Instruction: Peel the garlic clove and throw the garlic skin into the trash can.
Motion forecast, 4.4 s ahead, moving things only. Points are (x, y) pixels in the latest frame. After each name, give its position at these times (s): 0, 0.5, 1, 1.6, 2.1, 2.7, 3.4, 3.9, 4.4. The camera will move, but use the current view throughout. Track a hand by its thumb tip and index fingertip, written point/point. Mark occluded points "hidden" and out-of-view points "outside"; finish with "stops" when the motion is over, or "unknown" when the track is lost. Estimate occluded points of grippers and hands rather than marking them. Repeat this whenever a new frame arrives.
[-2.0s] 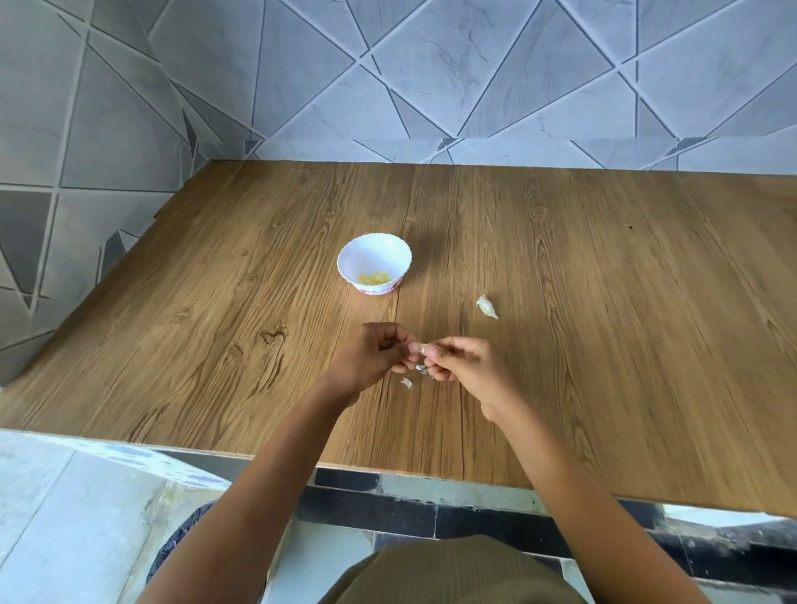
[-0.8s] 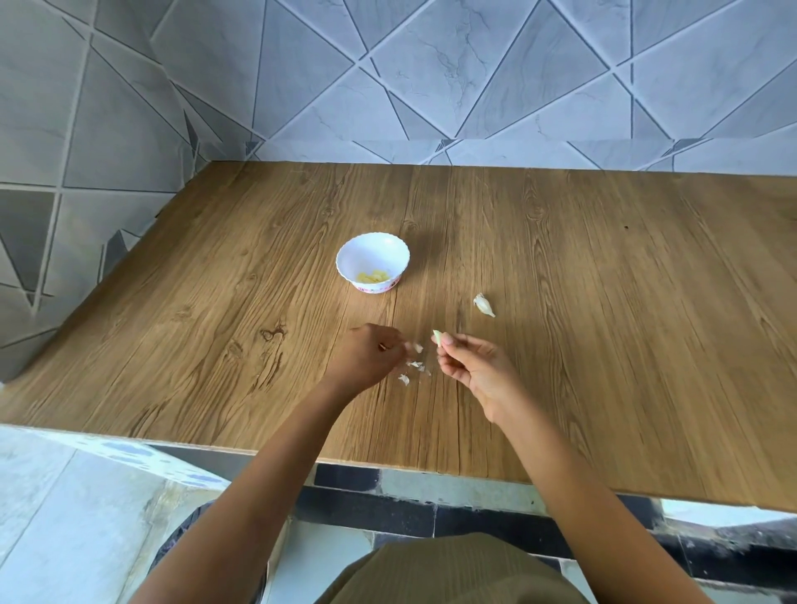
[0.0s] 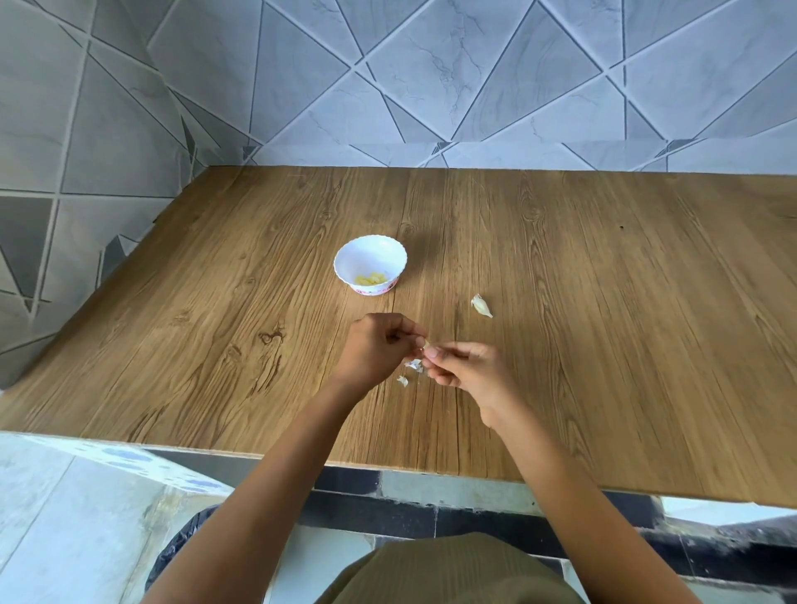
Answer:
right hand: (421, 352)/(422, 351) (428, 356)/(430, 339) (430, 344)/(427, 341) (432, 343)/(430, 343) (430, 347)/(430, 339) (436, 346)/(441, 349) (427, 359)/(439, 360) (426, 360)/(428, 356) (432, 359)/(436, 363)

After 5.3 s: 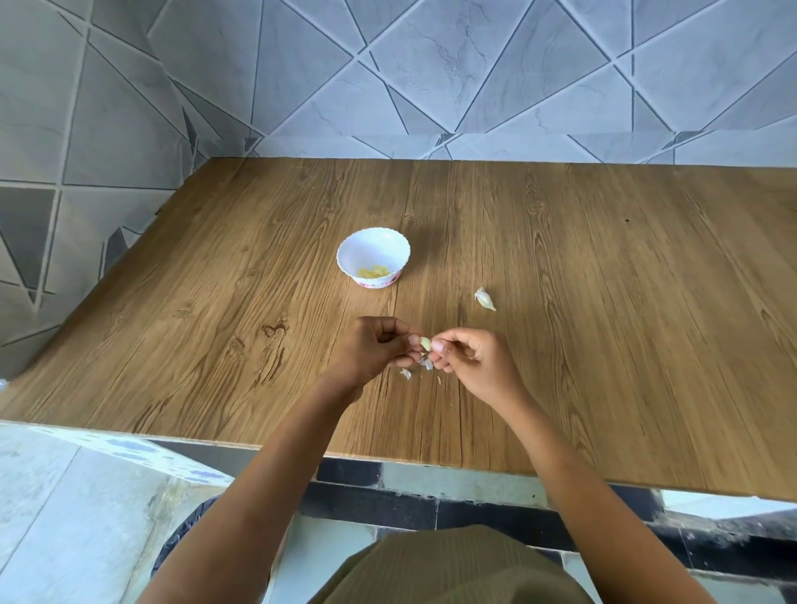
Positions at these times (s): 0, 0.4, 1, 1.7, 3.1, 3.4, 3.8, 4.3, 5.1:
small pale garlic clove: (426, 344) (431, 346) (429, 345) (417, 335) hidden (347, 320) stops
bunch of white garlic skin flakes: (426, 364) (426, 364) (426, 364) (426, 364) (426, 364) (426, 364) (424, 373) (459, 343) (508, 365)
left hand: (415, 339)/(420, 339) (425, 344)/(430, 342) (423, 344)/(428, 338) (407, 331)/(414, 338) (365, 331)/(380, 327) (408, 347)/(437, 340) (415, 369)/(436, 370) (444, 342)/(459, 341) (400, 327)/(421, 330)
right hand: (436, 345)/(427, 346) (431, 351)/(429, 341) (431, 350)/(429, 346) (436, 351)/(433, 338) (456, 374)/(466, 346) (455, 371)/(465, 340) (462, 369)/(469, 340) (484, 333)/(456, 330) (503, 340)/(489, 328)

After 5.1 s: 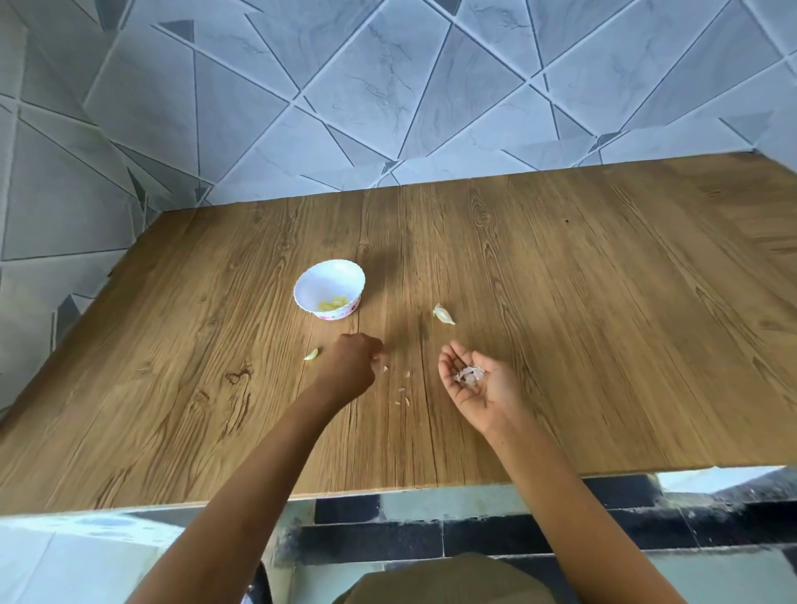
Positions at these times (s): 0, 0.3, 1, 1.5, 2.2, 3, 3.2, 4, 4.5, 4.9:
bunch of white garlic skin flakes: (470, 375) (466, 377) (460, 381) (441, 380) (462, 377) (451, 379) (452, 377) (457, 379) (458, 381) (446, 378)
left hand: (361, 354)/(383, 354) (387, 375)/(420, 367) (405, 395)/(412, 392) (426, 369)/(445, 365) (392, 375)/(402, 376) (433, 366)/(445, 362) (408, 357)/(418, 354) (424, 352)/(426, 354) (447, 364)/(446, 357) (415, 368)/(433, 362)
right hand: (460, 351)/(444, 343) (457, 354)/(443, 346) (451, 359)/(435, 350) (430, 365)/(422, 356) (456, 353)/(439, 347) (444, 358)/(429, 350) (446, 354)/(430, 348) (452, 356)/(437, 351) (453, 357)/(438, 351) (438, 356)/(420, 347)

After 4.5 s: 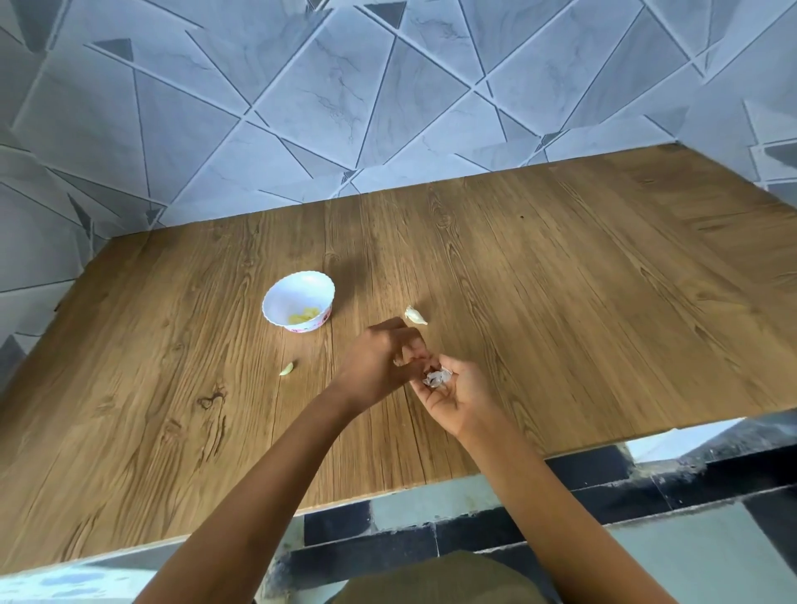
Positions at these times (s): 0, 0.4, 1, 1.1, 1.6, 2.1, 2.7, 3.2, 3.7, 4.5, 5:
bunch of white garlic skin flakes: (437, 379) (425, 377) (446, 372) (448, 372) (403, 389) (414, 390) (422, 378) (420, 373) (422, 370) (199, 541) outside
left hand: (424, 363)/(423, 356) (394, 370)/(411, 363) (396, 360)/(411, 352) (395, 360)/(410, 352) (378, 385)/(395, 371) (401, 384)/(399, 380) (403, 366)/(413, 360) (392, 354)/(392, 349) (372, 341)/(382, 334) outside outside
right hand: (430, 356)/(415, 351) (415, 356)/(396, 350) (433, 353)/(417, 350) (436, 352)/(418, 349) (390, 373)/(372, 372) (400, 372)/(385, 367) (409, 358)/(395, 356) (407, 352)/(386, 351) (409, 349)/(387, 348) (175, 530)/(135, 560) outside

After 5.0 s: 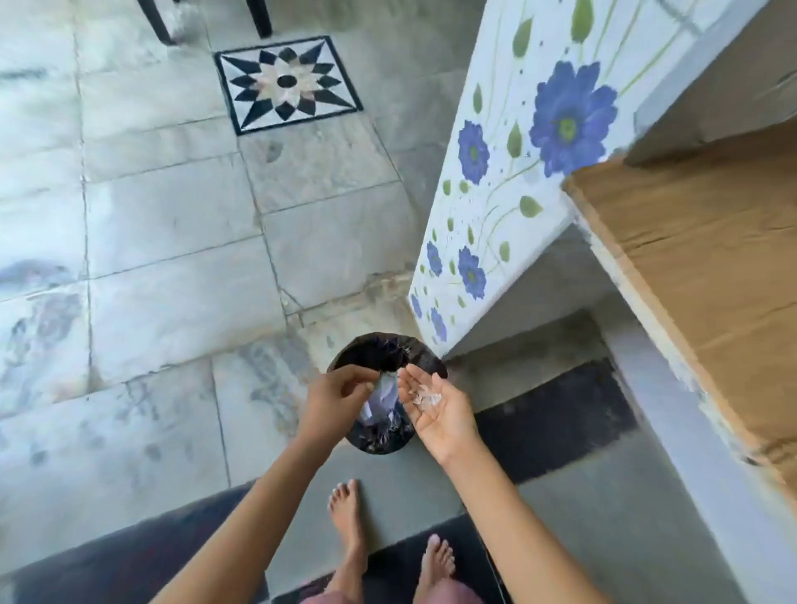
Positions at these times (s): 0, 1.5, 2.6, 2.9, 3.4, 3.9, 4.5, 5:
left hand: (364, 386)/(379, 380) (375, 387)/(367, 374) outside outside outside outside outside outside
right hand: (427, 377)/(405, 370) (390, 389)/(392, 373) outside outside outside outside outside outside

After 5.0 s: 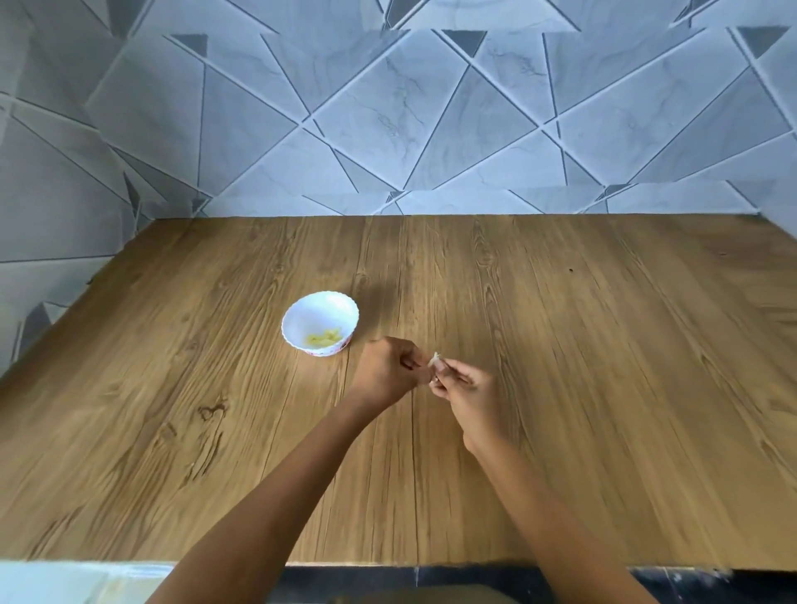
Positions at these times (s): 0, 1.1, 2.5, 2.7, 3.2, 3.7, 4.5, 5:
unpeeled white garlic clove: (435, 364) (429, 380) (372, 440) (373, 439) (376, 423) (385, 426) (390, 414) (386, 405)
left hand: (431, 367)/(422, 369) (403, 365)/(408, 357) (370, 433)/(373, 436) (371, 434)/(371, 436) (373, 426)/(372, 422) (373, 427)/(372, 433) (376, 410)/(371, 426) (371, 404)/(369, 416)
right hand: (434, 363)/(434, 351) (425, 374)/(431, 376) (405, 439)/(429, 391) (404, 440)/(427, 392) (379, 424)/(376, 426) (382, 432)/(380, 438) (391, 416)/(387, 423) (390, 409)/(386, 418)

